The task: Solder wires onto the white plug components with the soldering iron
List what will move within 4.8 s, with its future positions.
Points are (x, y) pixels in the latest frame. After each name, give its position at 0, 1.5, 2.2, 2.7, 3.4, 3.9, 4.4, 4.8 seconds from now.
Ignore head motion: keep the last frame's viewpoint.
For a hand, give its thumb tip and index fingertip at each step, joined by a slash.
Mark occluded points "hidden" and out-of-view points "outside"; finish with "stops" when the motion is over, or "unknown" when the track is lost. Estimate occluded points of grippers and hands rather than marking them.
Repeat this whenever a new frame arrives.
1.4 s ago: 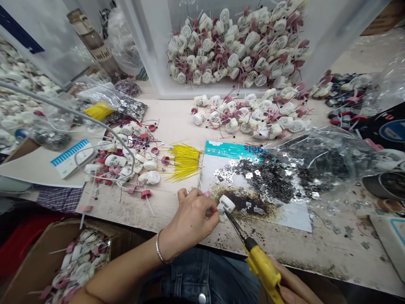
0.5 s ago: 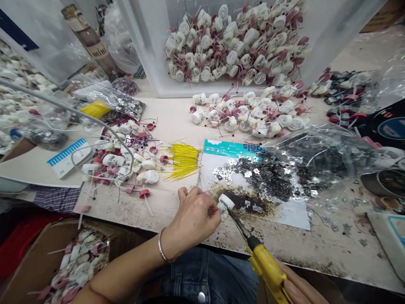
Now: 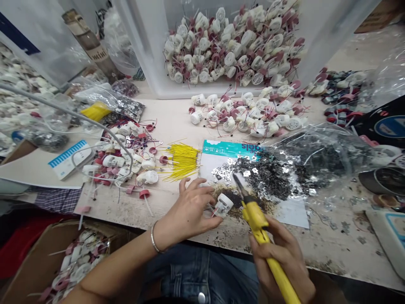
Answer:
yellow soldering iron: (259, 230) (244, 236) (246, 239) (246, 241) (245, 243) (228, 226) (241, 200) (248, 202)
white plug with pink cap: (223, 205) (213, 217) (214, 218) (215, 219) (213, 220) (211, 220) (214, 223) (214, 223)
left hand: (221, 220)/(216, 212) (206, 193)/(206, 199) (207, 193)/(208, 200) (207, 196)/(207, 204) (207, 197)/(207, 204) (207, 198)/(206, 205) (213, 188)/(212, 189) (193, 172)/(193, 175)
right hand: (251, 240)/(253, 252) (253, 252)/(247, 235) (257, 254)/(249, 242) unknown

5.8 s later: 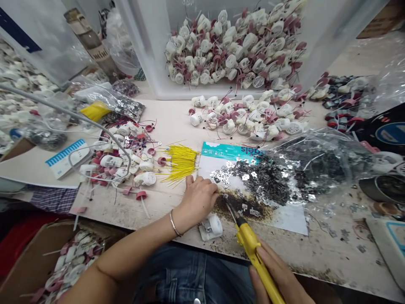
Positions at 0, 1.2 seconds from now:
yellow soldering iron: (252, 247) (260, 238)
right hand: (257, 264)/(258, 251) (252, 259)/(272, 252)

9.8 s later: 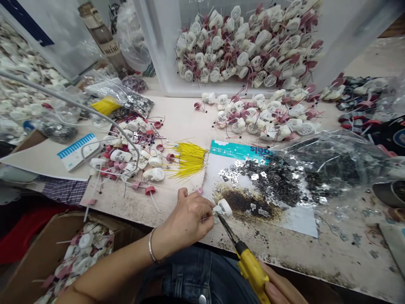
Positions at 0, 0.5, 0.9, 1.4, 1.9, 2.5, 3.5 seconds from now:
yellow soldering iron: hidden hidden hidden (236, 223) (254, 240) (245, 236) (260, 219)
white plug with pink cap: (222, 209) (223, 209) (221, 209) (216, 221) stops
left hand: (210, 216)/(211, 225) (211, 216)/(210, 224) (214, 220)/(212, 203) (214, 199)/(214, 204) (212, 191)/(210, 196) (212, 191)/(211, 196) (209, 197)/(208, 203)

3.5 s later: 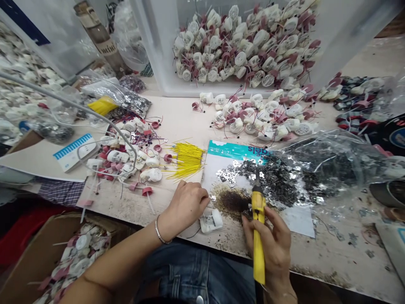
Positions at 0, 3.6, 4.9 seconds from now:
yellow soldering iron: (258, 220) hidden (245, 220)
white plug with pink cap: (211, 220) hidden (222, 210)
short yellow wire: hidden (232, 208) (217, 218)
left hand: (207, 198)/(206, 204) (223, 210)/(226, 215) (218, 219)/(220, 223)

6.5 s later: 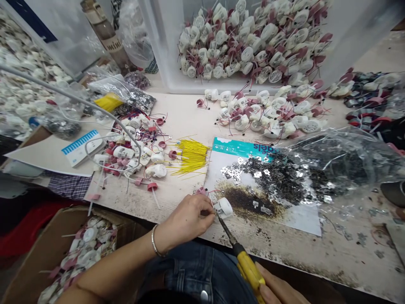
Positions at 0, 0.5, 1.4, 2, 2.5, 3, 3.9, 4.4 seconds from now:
yellow soldering iron: hidden (250, 227) (247, 210) (261, 212) (267, 215) (296, 220) (257, 218) (246, 214)
white plug with pink cap: (242, 123) (242, 123) (242, 123) (243, 110) (233, 96) (257, 117) (230, 210) (230, 210)
left hand: (214, 215)/(217, 223) (212, 215)/(215, 225) (139, 222)/(138, 208) (246, 117)/(248, 116) (231, 103)/(230, 97) (243, 129)/(244, 120) (208, 225)/(205, 227) (199, 211)/(200, 213)

